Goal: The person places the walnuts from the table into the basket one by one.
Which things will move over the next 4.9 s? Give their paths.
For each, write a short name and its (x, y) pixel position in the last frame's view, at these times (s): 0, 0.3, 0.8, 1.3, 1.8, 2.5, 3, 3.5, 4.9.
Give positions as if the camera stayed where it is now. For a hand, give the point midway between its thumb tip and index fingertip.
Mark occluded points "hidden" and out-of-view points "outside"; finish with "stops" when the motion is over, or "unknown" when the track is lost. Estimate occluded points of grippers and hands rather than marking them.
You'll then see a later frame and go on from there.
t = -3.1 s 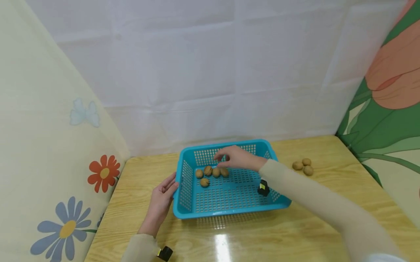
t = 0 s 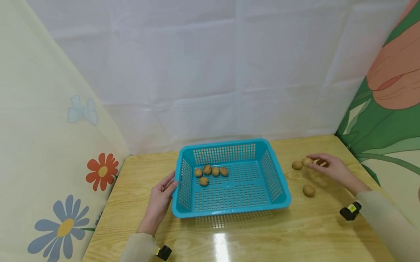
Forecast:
brown walnut: (307, 162) (299, 158) (275, 152) (246, 157) (225, 163) (213, 181) stops
right hand: (300, 161) (292, 157) (269, 152) (239, 158) (217, 165) (204, 181) (205, 176) (215, 167) (284, 162)

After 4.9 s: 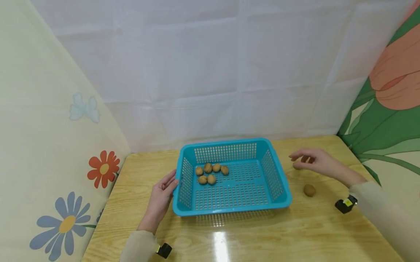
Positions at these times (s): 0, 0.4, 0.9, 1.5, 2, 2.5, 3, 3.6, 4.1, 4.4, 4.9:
brown walnut: (309, 190) (309, 190) (309, 189) (307, 188) (305, 176) (290, 163) (260, 160) (233, 162) (223, 171) (219, 177) (218, 177)
right hand: (285, 162) (297, 176) (303, 188) (300, 188) (298, 176) (284, 163) (253, 160) (226, 163) (214, 172) (212, 177) (211, 176)

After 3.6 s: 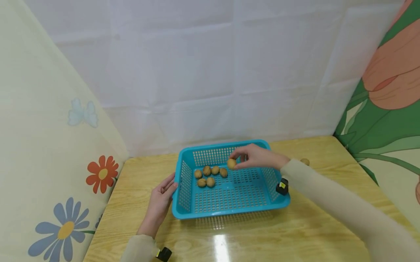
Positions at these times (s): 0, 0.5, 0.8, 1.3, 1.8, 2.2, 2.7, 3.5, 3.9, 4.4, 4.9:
brown walnut: (232, 164) (221, 173) (218, 179) stops
right hand: (224, 165) (213, 174) (211, 179) (210, 178) (215, 172) (233, 165) (262, 159) (300, 162) stops

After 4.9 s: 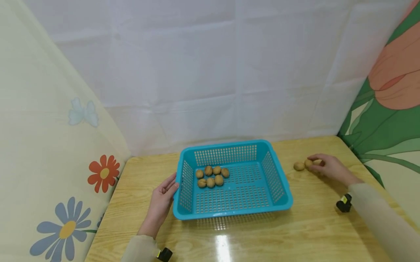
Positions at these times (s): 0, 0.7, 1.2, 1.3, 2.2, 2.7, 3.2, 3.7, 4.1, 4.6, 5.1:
brown walnut: (308, 164) (299, 157) (275, 156) (268, 156) (232, 164) (228, 174) (227, 177) stops
right hand: (300, 163) (292, 157) (269, 157) (261, 157) (224, 166) (220, 175) (218, 178) (219, 172) (228, 163) (254, 158) (278, 158)

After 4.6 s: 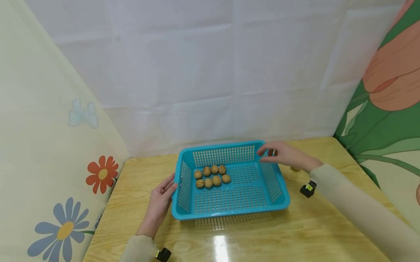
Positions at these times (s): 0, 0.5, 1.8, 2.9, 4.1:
brown walnut: (295, 168) (295, 168) (293, 166) (288, 159) (239, 156)
right hand: (252, 158) (276, 158) (286, 165) (282, 159) (231, 157)

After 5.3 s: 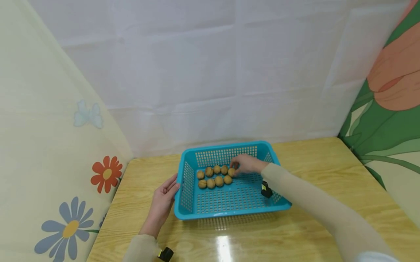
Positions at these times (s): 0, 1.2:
right hand: (225, 172) (268, 155)

